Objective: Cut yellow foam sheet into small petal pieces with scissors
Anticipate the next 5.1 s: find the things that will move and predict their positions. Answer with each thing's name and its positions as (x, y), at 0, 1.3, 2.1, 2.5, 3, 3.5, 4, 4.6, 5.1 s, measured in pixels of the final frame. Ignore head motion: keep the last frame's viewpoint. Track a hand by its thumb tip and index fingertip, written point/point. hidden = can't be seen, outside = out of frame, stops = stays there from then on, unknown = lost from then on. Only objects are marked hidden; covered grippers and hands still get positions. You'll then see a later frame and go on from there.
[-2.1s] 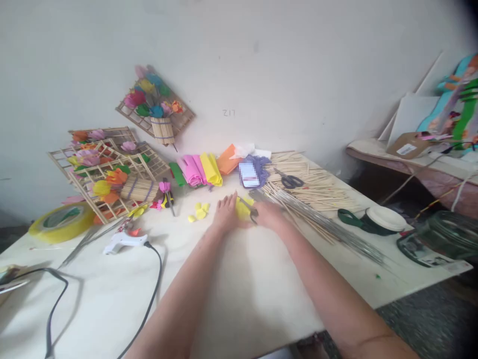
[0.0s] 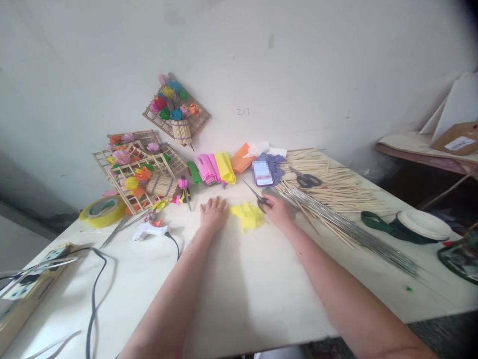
small yellow foam piece: hidden hidden hidden (238, 211) (238, 209) (242, 207) (245, 209) (247, 211) (232, 202)
left hand: (227, 207)/(227, 200) (244, 211)/(236, 213) (246, 218)/(242, 215) (241, 214)/(239, 205) (240, 206)/(237, 201) (244, 208)/(240, 198) (248, 213)/(244, 201) (247, 209)/(247, 209) (230, 198)/(232, 201)
right hand: (263, 205)/(261, 195) (255, 203)/(258, 194) (256, 206)/(258, 197) (259, 206)/(257, 199) (255, 206)/(256, 198) (250, 208)/(254, 199) (252, 210)/(253, 200) (252, 209)/(254, 199) (258, 202)/(262, 196)

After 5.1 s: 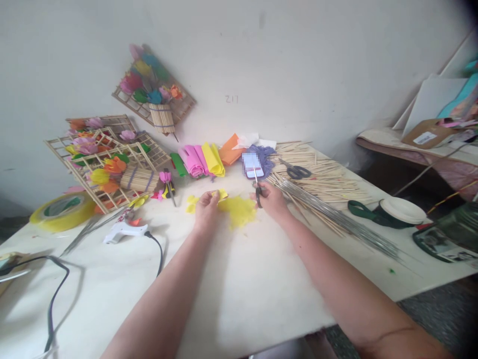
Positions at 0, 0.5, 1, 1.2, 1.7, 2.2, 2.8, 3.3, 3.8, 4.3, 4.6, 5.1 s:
black-handled scissors: (258, 187) (245, 199) (251, 189) (248, 192) (249, 193) (244, 204) (244, 206) (242, 206) (242, 207) (242, 204) (246, 198) (249, 199)
small yellow foam piece: (221, 195) (228, 199) (228, 197) (231, 198) (226, 198) (222, 196) (223, 198) (222, 198) (222, 198) (223, 201) (230, 202) (237, 208)
left hand: (219, 192)/(220, 194) (227, 195)/(227, 196) (229, 195)/(226, 197) (233, 198)/(230, 200) (225, 194)/(225, 196) (225, 197)/(222, 199) (224, 196)/(221, 200) (224, 196)/(220, 199) (224, 197)/(219, 199) (224, 199)/(220, 201) (230, 202)/(226, 205) (237, 209)/(233, 214)
right hand: (249, 194)/(253, 188) (238, 210)/(241, 203) (249, 197)/(249, 189) (249, 199)/(248, 193) (244, 200)/(245, 193) (244, 208)/(244, 211) (242, 208)/(244, 214) (241, 211)/(244, 215) (242, 212)/(243, 216) (241, 214)/(240, 210) (238, 210)/(241, 199) (240, 208)/(242, 199)

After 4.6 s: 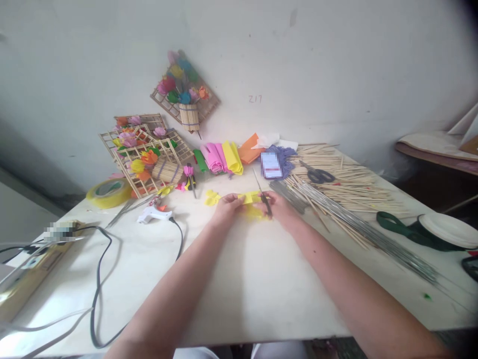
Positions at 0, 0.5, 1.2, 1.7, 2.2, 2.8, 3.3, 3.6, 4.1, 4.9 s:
black-handled scissors: (263, 196) (265, 197) (266, 199) (265, 200) (263, 197) (262, 198) (263, 198) (262, 198) (261, 199) (258, 206)
small yellow foam piece: (247, 198) (254, 205) (257, 202) (257, 201) (255, 199) (253, 199) (253, 199) (249, 199) (240, 198) (241, 199)
white hot glue gun: (155, 213) (155, 213) (153, 214) (132, 221) (136, 221) stops
left hand: (247, 198)/(243, 202) (253, 206)/(249, 210) (177, 212)/(172, 216) (158, 227)/(156, 228) (217, 187)/(211, 191) (253, 204)/(251, 210) (253, 205)/(251, 209) (245, 199)/(244, 200) (241, 195)/(239, 196) (242, 196)/(238, 199)
right hand: (255, 207)/(258, 197) (256, 206)/(259, 197) (256, 208)/(258, 197) (257, 207)/(259, 197) (257, 208)/(257, 196) (256, 205)/(256, 196) (256, 206)/(255, 196) (254, 205)/(255, 198) (260, 202)/(264, 209) (260, 213)/(267, 217)

